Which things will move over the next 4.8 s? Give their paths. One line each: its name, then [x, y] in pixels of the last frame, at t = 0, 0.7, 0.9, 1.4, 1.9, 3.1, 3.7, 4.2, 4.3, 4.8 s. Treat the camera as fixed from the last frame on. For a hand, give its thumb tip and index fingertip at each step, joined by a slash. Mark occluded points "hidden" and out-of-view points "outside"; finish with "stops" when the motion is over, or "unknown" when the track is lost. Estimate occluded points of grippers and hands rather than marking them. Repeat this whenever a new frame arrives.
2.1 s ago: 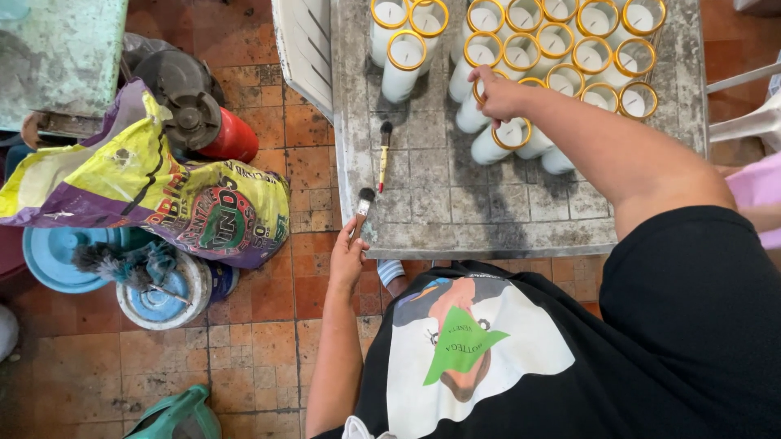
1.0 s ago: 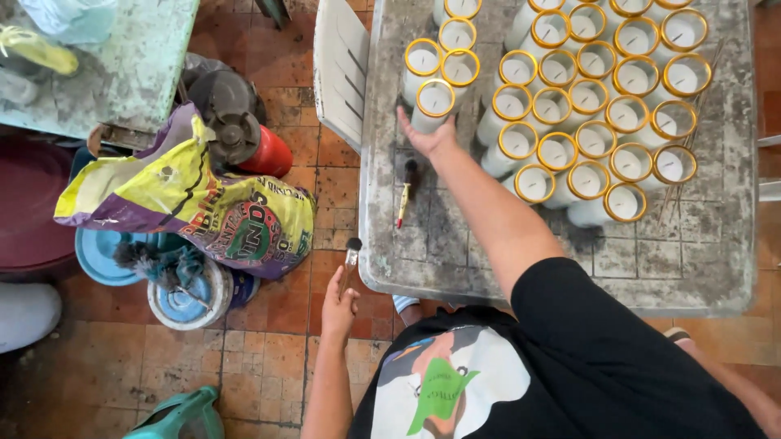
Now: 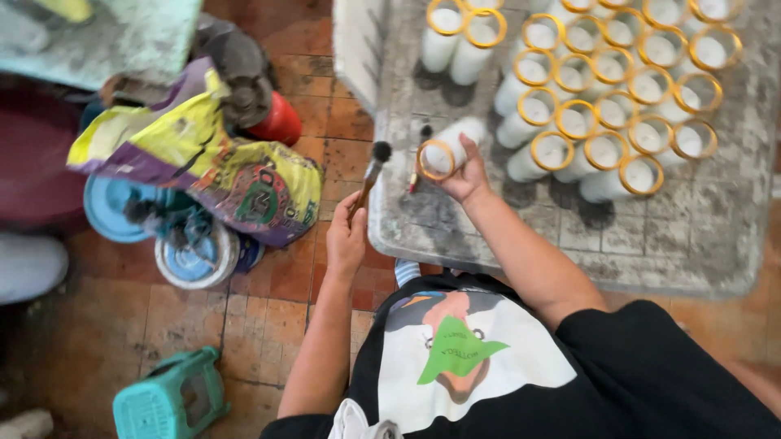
brown-handled brush: [369, 180] [279, 186] [278, 161] [318, 153] [206, 159] [306, 131] [349, 145] [244, 152] [215, 149] [249, 190]
white glass candle with gold rim: [451, 148] [300, 95] [307, 96] [351, 67] [349, 59] [349, 82] [363, 85] [365, 71] [351, 80] [372, 119]
left hand: [360, 209]/[357, 191] [283, 219]/[280, 199] [274, 210]/[256, 193] [306, 191]/[301, 165] [246, 197]/[231, 174] [296, 184]/[298, 150] [316, 184]/[341, 151] [245, 205]/[234, 176] [240, 214]/[224, 184] [252, 228]/[244, 205]
right hand: [457, 134]/[438, 137] [293, 110]/[273, 116] [292, 99]/[285, 108] [343, 68]/[333, 67] [324, 99]/[343, 32] [339, 64]/[332, 85] [354, 66]/[349, 82] [352, 82]/[351, 70] [327, 111]/[337, 69] [351, 153]/[377, 98]

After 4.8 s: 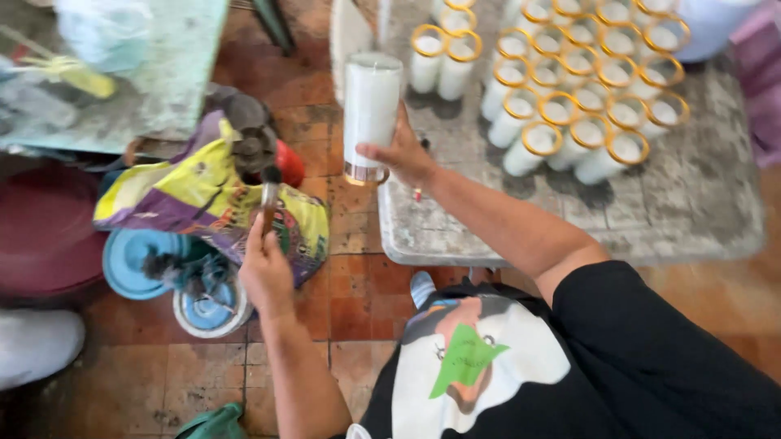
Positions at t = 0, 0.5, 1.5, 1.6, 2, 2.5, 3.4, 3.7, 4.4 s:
brown-handled brush: [269, 201] [353, 203] [371, 179] [375, 181] [378, 188] [365, 182] [373, 162] [371, 202] [251, 180]
white glass candle with gold rim: [371, 118] [475, 164] [493, 136] stops
white glass candle with gold rim: [458, 65] [458, 65] [458, 65] [458, 65] [453, 58] [444, 110] [460, 187] [432, 184] [276, 107]
left hand: [274, 236]/[264, 216] [342, 231]/[342, 212] [378, 211]/[380, 189] [385, 213]/[389, 195] [388, 216]/[388, 203] [384, 210]/[388, 201] [371, 192]/[364, 172] [359, 224]/[357, 206] [253, 216]/[242, 198]
right hand: [357, 150]/[373, 102] [492, 154]/[470, 156] [487, 156]/[464, 163] [455, 142]/[444, 157] [436, 66]/[484, 28] [434, 118]/[457, 78] [498, 177]/[456, 211] [441, 158]/[426, 164] [261, 110]/[262, 117]

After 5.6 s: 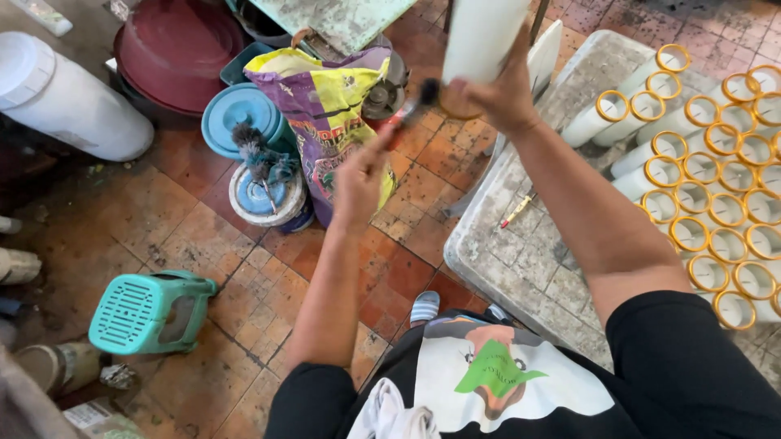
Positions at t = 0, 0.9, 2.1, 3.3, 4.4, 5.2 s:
brown-handled brush: [406, 116] hidden [434, 104] [477, 113] [477, 192] [438, 173]
white glass candle with gold rim: [482, 49] [490, 66] [526, 47] [507, 107] [591, 182] [612, 190]
left hand: [387, 161]/[385, 132] [462, 103]/[471, 83] [397, 144]/[404, 119] [445, 140]/[465, 118] [446, 204]/[460, 189] [423, 200]/[419, 186]
right hand: [459, 78]/[504, 16] [511, 32]/[470, 55] [502, 62]/[546, 34] [524, 81]/[485, 94] [595, 207]/[587, 173] [565, 201]/[560, 202]

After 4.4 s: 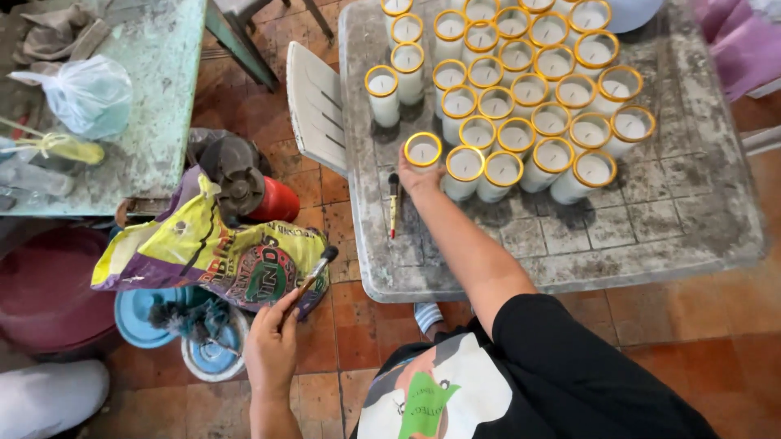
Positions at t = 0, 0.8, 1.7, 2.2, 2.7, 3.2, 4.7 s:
brown-handled brush: [311, 277] [282, 274] [313, 200] [336, 70] [344, 74] [325, 106] [166, 91]
yellow-handled brush with red tip: [393, 206] [393, 206] [404, 218] [478, 254] [474, 250] [469, 246] [469, 246]
white glass candle with gold rim: [422, 155] [438, 147] stops
white glass candle with gold rim: [383, 95] [383, 95] [383, 95] [380, 98] [383, 100] [354, 164] [241, 62]
left hand: [292, 313]/[293, 290] [286, 309]/[276, 296] [321, 224]/[322, 214] [382, 121]/[350, 75] [399, 112]/[368, 78] [325, 192]/[327, 128] [164, 134]/[162, 99]
right hand: [452, 161]/[423, 140] [424, 178]/[424, 179] [405, 246]/[405, 238] [466, 277]/[473, 272] [423, 207]/[470, 176] [371, 132]/[338, 136] [203, 28]/[206, 49]

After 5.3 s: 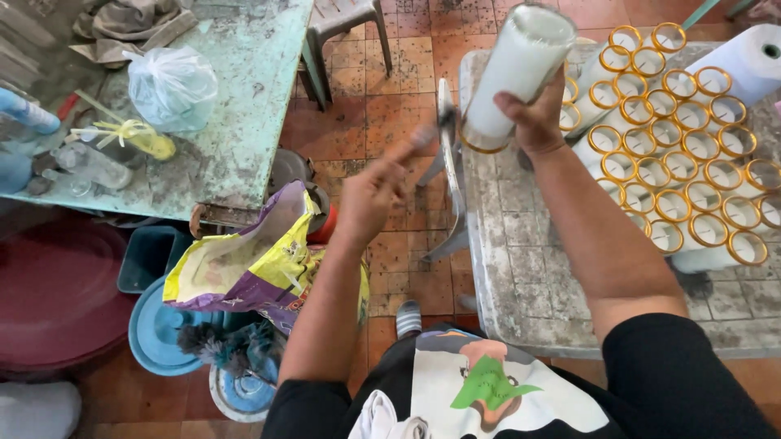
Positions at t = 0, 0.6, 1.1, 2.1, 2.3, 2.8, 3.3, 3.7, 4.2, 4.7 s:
brown-handled brush: [426, 135] [415, 142] [474, 122] [424, 71] [435, 126] [402, 218] [427, 224] [450, 218] [481, 183] [485, 163]
white glass candle with gold rim: [515, 78] [529, 70] [513, 100] [536, 117] [530, 127] [542, 180] [573, 172] [579, 170] stops
white glass candle with gold rim: [566, 118] [566, 118] [566, 118] [566, 118] [566, 118] [566, 118] [566, 118] [566, 118] [565, 123] [544, 151]
left hand: [401, 177]/[409, 150] [393, 181]/[399, 155] [453, 163]/[466, 133] [414, 134]/[414, 99] [425, 170]/[441, 147] [394, 237]/[395, 219] [419, 244]/[420, 226] [440, 238]/[445, 220] [471, 201]/[472, 188] [476, 183]/[476, 170]
right hand: [503, 93]/[526, 46] [558, 32]/[522, 44] [536, 63]/[497, 77] [554, 89]/[511, 101] [528, 112]/[499, 115] [553, 197]/[524, 172] [557, 188]/[557, 169] [548, 199]/[548, 175] [570, 149]/[541, 138] [552, 166]/[516, 162]

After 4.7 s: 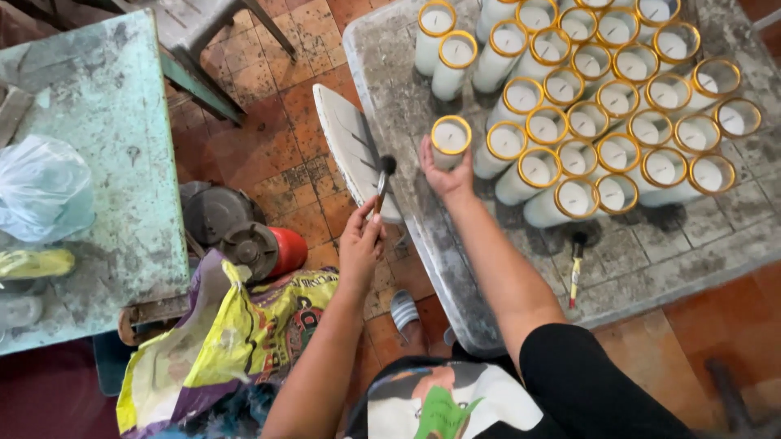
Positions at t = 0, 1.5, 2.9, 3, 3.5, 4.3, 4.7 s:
brown-handled brush: [381, 190] [299, 255] [279, 251] [301, 264] [279, 257] [243, 257] [378, 295]
white glass candle with gold rim: [449, 143] [201, 321] [262, 266] [267, 267] [274, 254] [297, 272] [412, 269]
left hand: [377, 219]/[375, 199] [292, 282]/[285, 258] [283, 288]/[279, 265] [288, 291]/[288, 262] [274, 296]/[270, 260] [246, 306]/[231, 273] [356, 329]/[366, 303]
right hand: [472, 141]/[434, 146] [303, 223]/[297, 146] [317, 155]/[327, 140] [316, 153]/[324, 139] [320, 159]/[331, 141] [336, 208]/[360, 145] [450, 175]/[414, 183]

